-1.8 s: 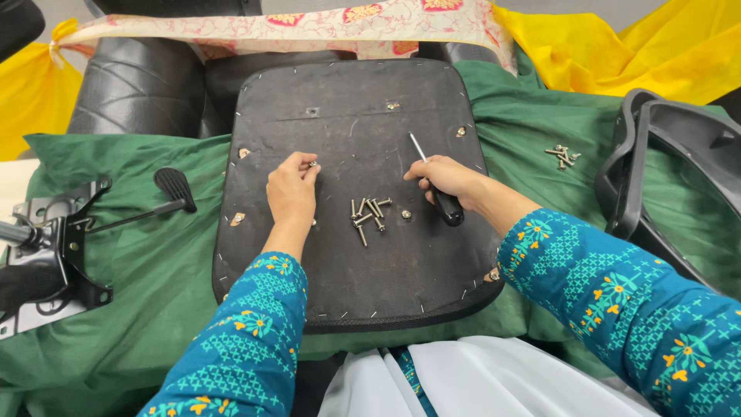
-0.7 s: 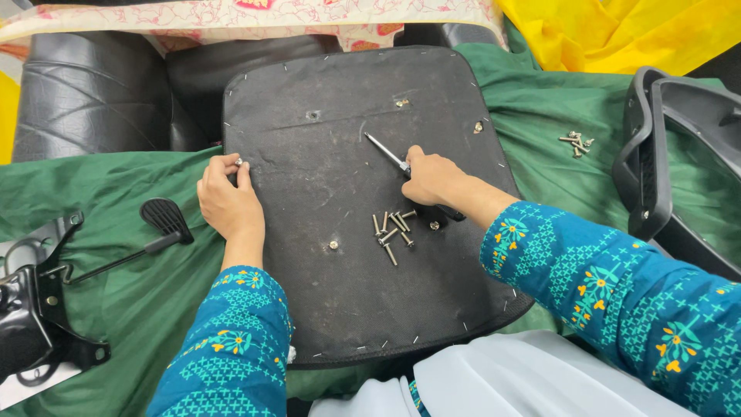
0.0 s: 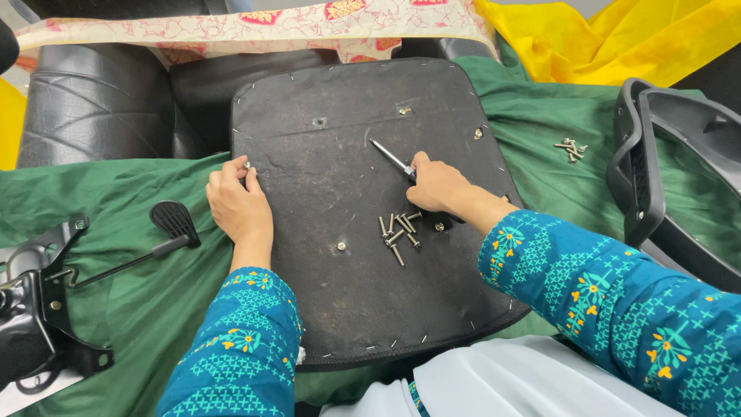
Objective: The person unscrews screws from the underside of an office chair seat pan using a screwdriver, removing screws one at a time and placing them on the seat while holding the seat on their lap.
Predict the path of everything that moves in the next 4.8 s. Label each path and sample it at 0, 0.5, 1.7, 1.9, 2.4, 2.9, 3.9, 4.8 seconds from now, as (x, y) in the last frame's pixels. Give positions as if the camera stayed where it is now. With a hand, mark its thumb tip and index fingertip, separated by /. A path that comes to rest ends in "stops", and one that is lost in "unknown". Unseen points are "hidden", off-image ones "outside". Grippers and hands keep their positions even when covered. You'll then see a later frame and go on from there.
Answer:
black-handled screwdriver: (416, 177) (417, 178) (235, 117) (235, 124) (236, 128) (230, 129) (214, 129) (273, 112)
silver screw: (247, 166) (247, 166) (243, 179) (244, 179) (247, 178) (248, 177) (248, 182) (250, 174)
left hand: (252, 172)/(245, 162) (253, 166)/(245, 165) (254, 174)/(246, 175) (254, 174)/(247, 177) stops
right hand: (418, 191)/(419, 167) (416, 194)/(415, 170) (232, 104)/(212, 49) (231, 117)/(207, 65) (232, 122)/(206, 72) (222, 94)/(185, 40) (185, 106)/(150, 79) (273, 67)/(276, 42)

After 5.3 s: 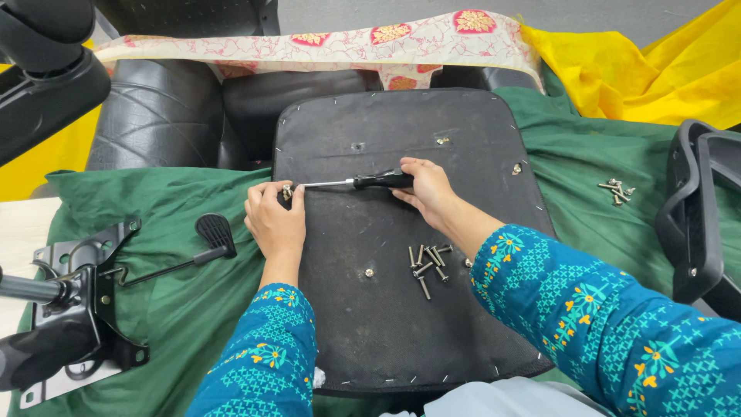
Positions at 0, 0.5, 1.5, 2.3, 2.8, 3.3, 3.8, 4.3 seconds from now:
right hand: (407, 164)/(400, 161) (401, 184)/(388, 180) (386, 210)/(381, 189) stops

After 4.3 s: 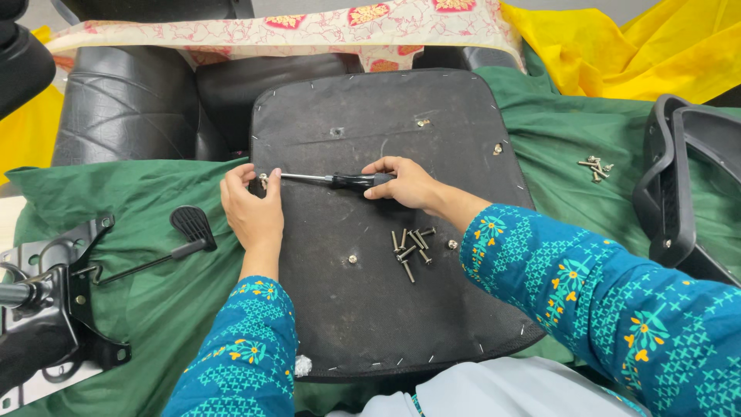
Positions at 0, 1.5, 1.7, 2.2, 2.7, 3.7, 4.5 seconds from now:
black-handled screwdriver: (338, 181) (337, 181) (337, 181) (336, 181) (335, 180) (336, 164) (259, 131)
left hand: (275, 172)/(252, 169) (268, 180)/(268, 169) (272, 172)/(256, 174) (264, 179)/(264, 171) (264, 172)/(257, 180) (269, 172)/(261, 177) (273, 173)/(269, 172)
right hand: (368, 196)/(365, 176) (368, 196)/(365, 176) (368, 196)/(365, 176) (366, 196)/(363, 175) (367, 197)/(362, 175) (364, 158)/(366, 141) (247, 121)/(239, 80)

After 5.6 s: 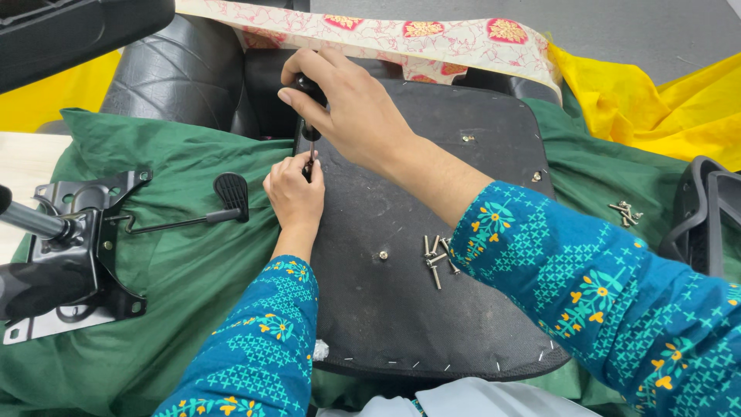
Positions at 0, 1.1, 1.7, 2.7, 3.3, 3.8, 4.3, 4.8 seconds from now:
right hand: (287, 97)/(296, 79) (277, 101)/(284, 90) (290, 87)/(278, 54) (299, 100)/(277, 54) (308, 100)/(283, 51) (311, 94)/(296, 53) (315, 106)/(296, 59) (318, 110)/(304, 57)

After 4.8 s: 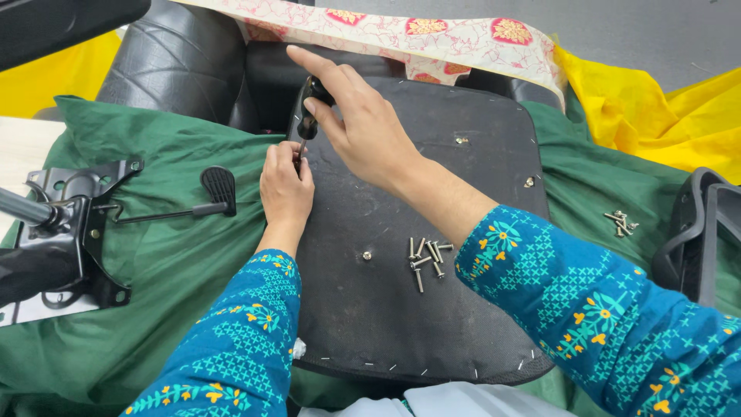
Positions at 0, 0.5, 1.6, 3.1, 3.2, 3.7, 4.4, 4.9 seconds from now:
right hand: (311, 107)/(297, 52) (312, 105)/(292, 37) (308, 85)/(294, 37) (310, 81)/(285, 36) (308, 88)/(287, 50) (307, 90)/(292, 45) (299, 82)/(285, 44) (293, 88)/(282, 47)

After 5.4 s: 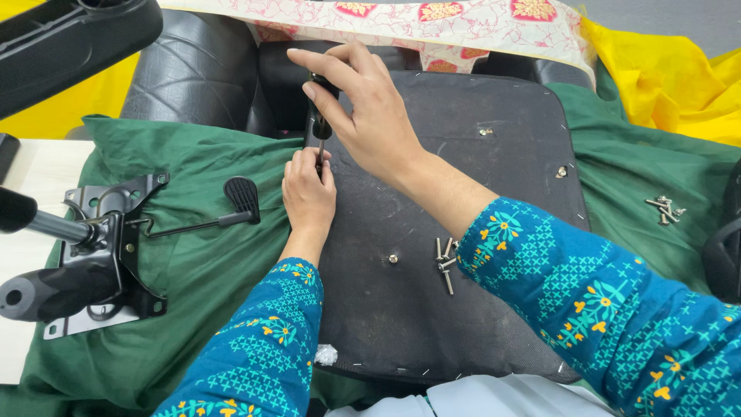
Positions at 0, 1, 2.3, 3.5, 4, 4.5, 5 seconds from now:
black-handled screwdriver: (322, 123) (320, 123) (319, 122) (332, 133) (389, 141) (420, 169) (416, 176)
right hand: (311, 92)/(295, 53) (306, 92)/(296, 63) (314, 83)/(300, 45) (312, 112)/(337, 95) (415, 121)/(424, 122) (432, 184)/(434, 167) (429, 196)/(424, 173)

